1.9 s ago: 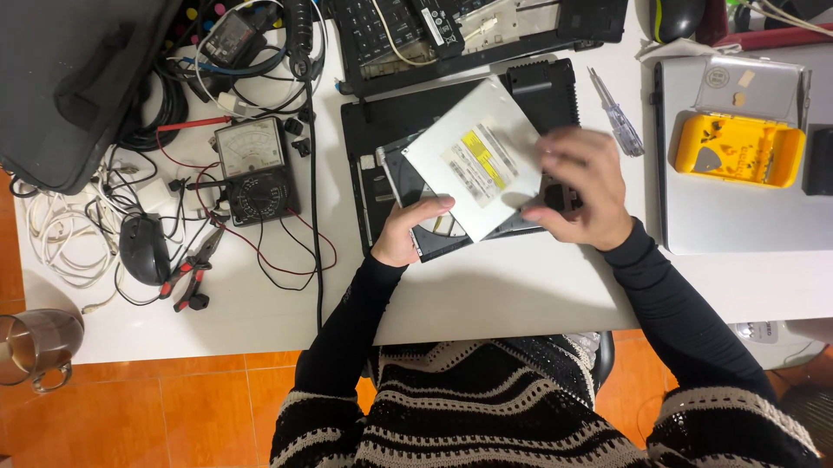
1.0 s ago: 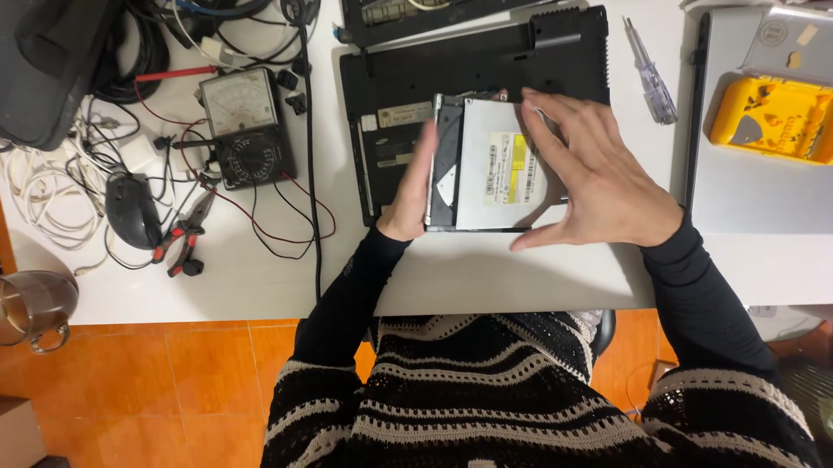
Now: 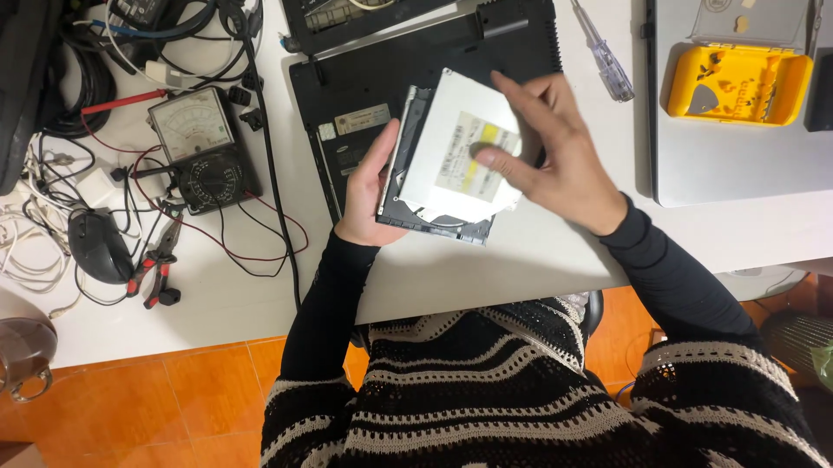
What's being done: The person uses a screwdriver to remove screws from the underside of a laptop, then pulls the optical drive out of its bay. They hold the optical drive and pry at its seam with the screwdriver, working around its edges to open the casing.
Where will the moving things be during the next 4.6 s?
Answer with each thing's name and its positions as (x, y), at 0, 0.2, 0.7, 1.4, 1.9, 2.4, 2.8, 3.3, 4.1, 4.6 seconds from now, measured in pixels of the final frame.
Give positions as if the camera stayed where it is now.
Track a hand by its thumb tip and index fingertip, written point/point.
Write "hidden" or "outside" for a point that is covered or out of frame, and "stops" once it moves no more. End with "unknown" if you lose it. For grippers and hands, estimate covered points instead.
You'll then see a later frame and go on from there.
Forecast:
silver optical drive cover with yellow label: (466, 149) (501, 192) (504, 181) (605, 80) (526, 118) (498, 150) (493, 153) stops
black optical drive body: (429, 175) (429, 191) (483, 255) (484, 189) (467, 180) (469, 172) (465, 172) (464, 178) (465, 173) (466, 171)
left hand: (388, 129)/(437, 122) (411, 133)/(454, 129) (473, 205)/(496, 205) (418, 150)/(472, 151) (447, 219)/(448, 131) (460, 220)/(461, 126) (462, 207)/(460, 127) (463, 198)/(461, 129) (472, 205)/(467, 130) (470, 197)/(466, 130)
right hand: (479, 169)/(496, 82) (513, 131)/(502, 105) (506, 165)/(501, 99) (653, 38)/(626, 47) (570, 77)/(549, 60) (526, 113)/(517, 85) (519, 117)/(520, 89) (531, 105)/(531, 96) (543, 102)/(534, 116) (538, 104)/(545, 126)

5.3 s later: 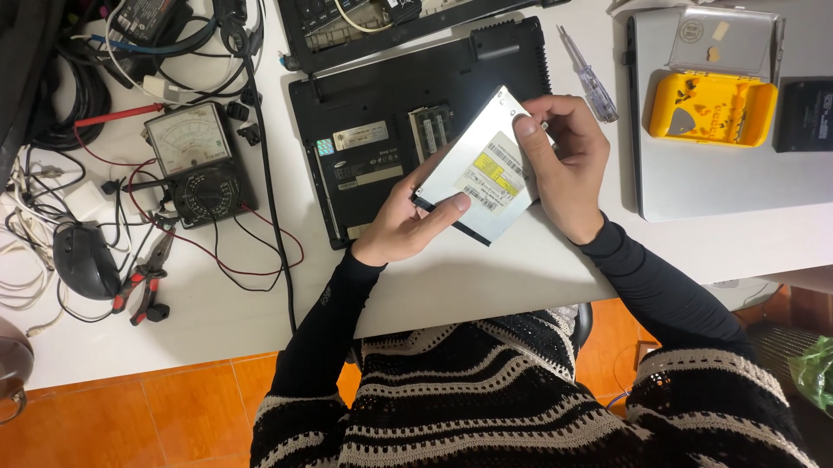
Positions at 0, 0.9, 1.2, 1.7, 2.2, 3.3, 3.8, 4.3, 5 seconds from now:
silver optical drive cover with yellow label: (484, 166) (476, 208) (471, 226) (465, 222) (473, 202) (478, 197) (489, 187) (487, 188) (483, 168)
black optical drive body: (469, 179) (448, 234) (438, 240) (429, 232) (439, 208) (442, 201) (454, 186) (448, 188) (450, 165)
left hand: (463, 203)/(464, 142) (455, 212)/(462, 149) (446, 196)/(456, 138) (390, 168)/(442, 126) (430, 175)/(467, 163) (433, 177)/(460, 148) (444, 249)/(442, 135) (444, 225)/(440, 138) (447, 186)/(451, 150)
right hand: (521, 126)/(525, 110) (496, 252)/(494, 126) (481, 302)/(448, 179) (468, 285)/(444, 186) (468, 265)/(453, 162) (469, 266)/(456, 163) (481, 258)/(470, 153) (479, 258)/(460, 167) (475, 234)/(460, 151)

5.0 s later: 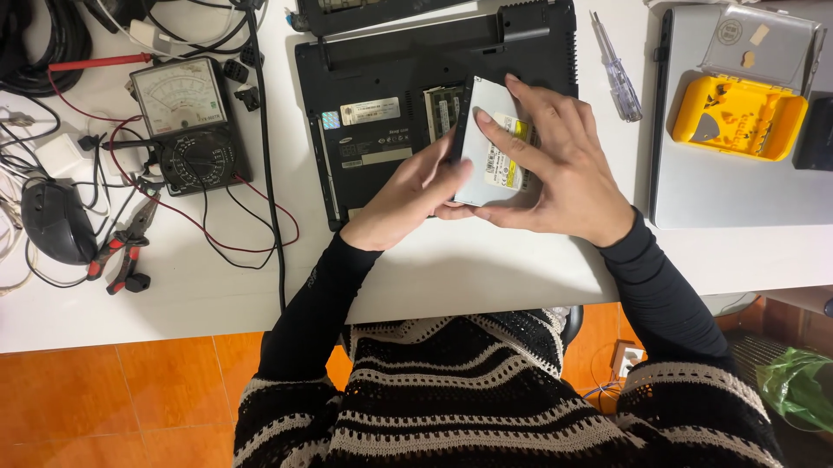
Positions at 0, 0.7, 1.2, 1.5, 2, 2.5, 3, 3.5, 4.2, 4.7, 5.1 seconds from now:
silver optical drive cover with yellow label: (498, 146) (500, 151) (491, 163) (491, 166) (492, 167) (496, 154) (479, 168) (488, 181) stops
black optical drive body: (463, 140) (450, 161) (450, 184) (449, 185) (452, 189) (450, 175) (437, 173) (448, 169) stops
left hand: (459, 163)/(463, 126) (479, 230)/(450, 109) (461, 183)/(463, 182) (456, 176)/(458, 185) (464, 186)/(467, 196) (474, 201)/(473, 203) (463, 198)/(449, 200) (468, 224)/(444, 193) (474, 250)/(450, 119) (478, 264)/(454, 127) (479, 262)/(453, 125)
right hand: (484, 215)/(478, 125) (518, 180)/(500, 164) (504, 194)/(498, 174) (497, 202)/(500, 178) (494, 208)/(504, 193) (484, 207)/(495, 201) (494, 228)/(509, 185) (490, 262)/(480, 126) (483, 267)/(480, 141) (479, 272)/(473, 148) (483, 272)/(473, 151)

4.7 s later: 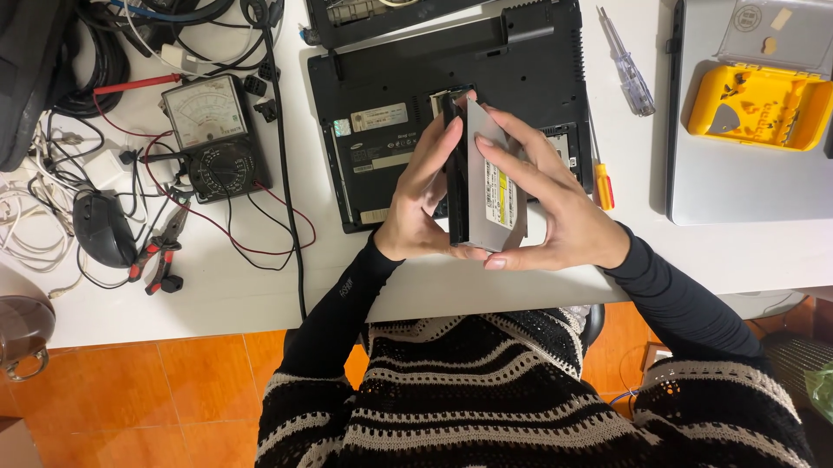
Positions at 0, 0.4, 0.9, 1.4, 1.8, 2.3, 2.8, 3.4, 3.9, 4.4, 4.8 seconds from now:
silver optical drive cover with yellow label: (495, 179) (496, 183) (491, 186) (491, 201) (491, 204) (485, 196) (490, 202) (487, 152) (503, 171) (458, 111) (455, 113)
black optical drive body: (458, 172) (460, 173) (456, 180) (456, 201) (456, 203) (453, 196) (452, 205) (416, 149) (426, 166) (394, 140) (392, 143)
left hand: (488, 264)/(459, 130) (489, 262)/(458, 129) (489, 265)/(457, 135) (470, 289)/(447, 136) (475, 293)/(441, 117) (480, 282)/(431, 116) (462, 301)/(439, 124) (456, 164)/(451, 120) (457, 183)/(450, 145) (416, 126)/(411, 82) (418, 129)/(404, 79)
right hand: (489, 273)/(480, 150) (494, 272)/(481, 153) (488, 273)/(475, 160) (490, 281)/(475, 174) (490, 281)/(474, 178) (486, 281)/(467, 173) (486, 272)/(470, 179) (494, 220)/(538, 124) (563, 152)/(569, 137) (515, 158)/(514, 145) (507, 161)/(506, 146)

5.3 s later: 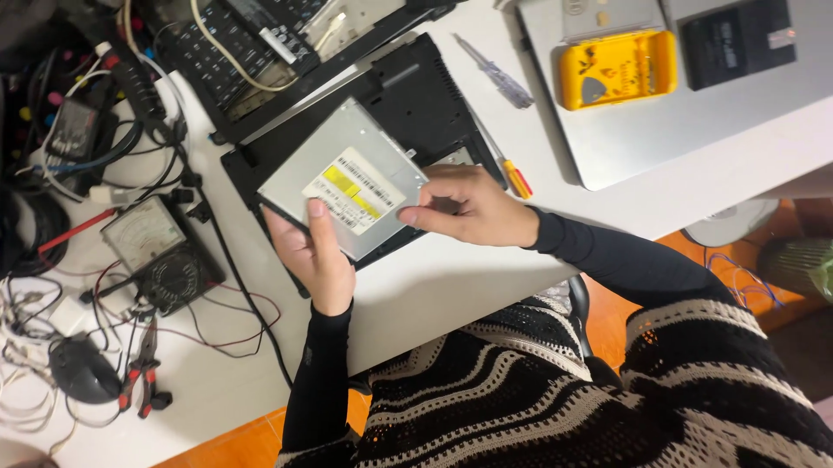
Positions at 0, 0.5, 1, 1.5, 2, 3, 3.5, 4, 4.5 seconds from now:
silver optical drive cover with yellow label: (344, 179) (337, 180) (352, 179) (353, 193) (354, 191) (366, 190) (400, 214) (409, 232) (412, 232)
black optical drive body: (299, 226) (294, 217) (303, 216) (294, 221) (302, 223) (310, 217) (341, 220) (360, 230) (367, 230)
yellow and red screwdriver: (508, 166) (508, 166) (550, 145) (692, 84) outside (750, 138) (762, 120) (550, 126) (560, 130)
left hand: (316, 204)/(291, 169) (311, 197)/(292, 166) (324, 198)/(297, 172) (319, 202)/(311, 181) (313, 207)/(310, 183) (321, 201)/(301, 168) (358, 203)/(350, 170) (380, 221)/(372, 181) (390, 226)/(369, 180)
right hand: (409, 218)/(420, 215) (534, 179)/(541, 159) (574, 171)/(587, 161) (733, 107)/(725, 79) outside (751, 136)/(767, 142) (778, 127)/(788, 113) (564, 126)/(564, 116) (571, 130)/(573, 120)

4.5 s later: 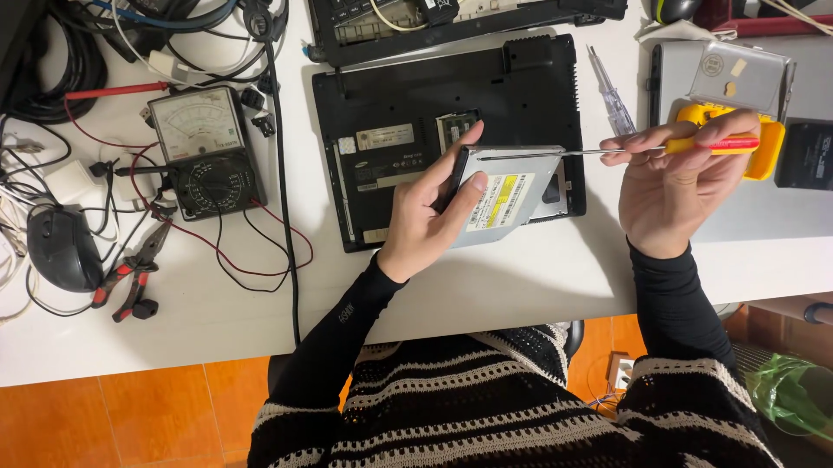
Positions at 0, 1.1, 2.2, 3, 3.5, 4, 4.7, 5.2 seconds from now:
yellow and red screwdriver: (674, 147) (675, 150) (663, 198) (647, 214) (642, 219) (653, 217) (641, 211) (631, 224)
left hand: (482, 183)/(475, 127) (485, 184)/(474, 129) (451, 165)/(464, 138) (456, 166)/(465, 136) (459, 164)/(468, 143) (453, 162)/(464, 144) (451, 160)/(460, 134) (443, 164)/(459, 136)
right hand: (699, 150)/(696, 141) (704, 156)/(700, 148) (680, 215)/(702, 185) (664, 234)/(691, 201) (660, 240)/(683, 206) (672, 237)/(694, 206) (656, 232)/(682, 197) (632, 245)/(666, 211)

